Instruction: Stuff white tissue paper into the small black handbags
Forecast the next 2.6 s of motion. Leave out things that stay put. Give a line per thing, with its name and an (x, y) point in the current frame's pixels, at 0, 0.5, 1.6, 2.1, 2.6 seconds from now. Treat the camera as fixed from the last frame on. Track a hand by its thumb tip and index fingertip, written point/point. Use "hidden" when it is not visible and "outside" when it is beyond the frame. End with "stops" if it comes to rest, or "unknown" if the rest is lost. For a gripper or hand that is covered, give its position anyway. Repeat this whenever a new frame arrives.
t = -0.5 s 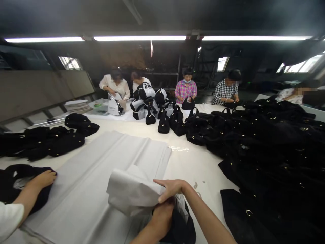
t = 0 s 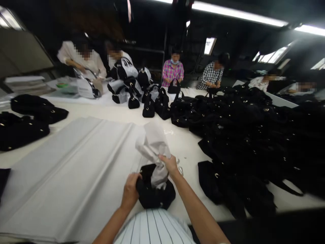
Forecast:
white tissue paper sheet: (155, 152) (157, 155) (148, 170) (156, 175) (154, 172)
left hand: (142, 181)/(144, 180) (146, 178)/(147, 168) (143, 169)/(142, 169) (146, 172)/(148, 167) (142, 175)/(140, 168)
right hand: (160, 156)/(160, 154) (165, 167)/(166, 163) (157, 190)/(146, 180) (150, 184)/(147, 180) (148, 192)/(149, 188)

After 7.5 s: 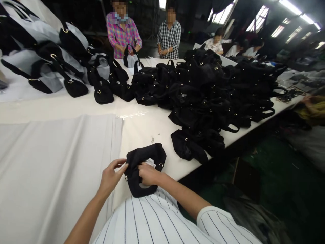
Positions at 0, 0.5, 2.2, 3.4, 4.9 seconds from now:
small black handbag: (145, 169) (147, 169) (144, 167) (139, 159) (135, 178)
white tissue paper sheet: hidden (148, 165) (138, 170) (138, 154) (136, 173)
left hand: (127, 164)/(125, 161) (138, 161)/(143, 152) (131, 164)/(136, 158) (129, 154)/(130, 154) (120, 175)/(117, 171)

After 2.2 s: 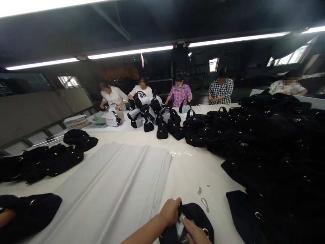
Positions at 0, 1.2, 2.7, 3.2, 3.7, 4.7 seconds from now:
small black handbag: (189, 225) (185, 209) (178, 234) (180, 227) stops
white tissue paper sheet: (181, 226) (184, 201) (180, 228) (179, 226) (178, 221) (176, 211)
left hand: (174, 211)/(180, 206) (176, 196)/(175, 196) (164, 218)/(162, 210) (172, 211)/(169, 197) (168, 212)/(164, 198) (169, 215)/(166, 198)

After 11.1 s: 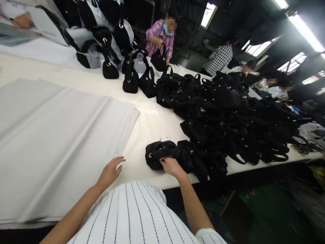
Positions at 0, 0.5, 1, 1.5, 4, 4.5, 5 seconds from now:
white tissue paper sheet: (61, 146) (61, 146) (61, 146) (61, 146) (79, 126) (82, 119) (98, 134)
left hand: (120, 166)/(125, 161) (100, 182)/(106, 175) (80, 193)/(85, 185) outside (59, 173)/(58, 163) (52, 164)/(60, 140) unknown

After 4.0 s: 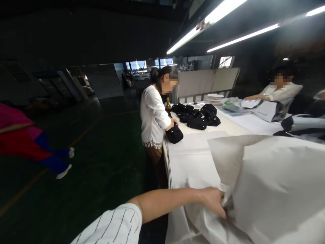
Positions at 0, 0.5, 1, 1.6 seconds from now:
white tissue paper sheet: (249, 193) (276, 205) (272, 230) hidden
left hand: (229, 223)/(230, 212) outside/(279, 228) unknown

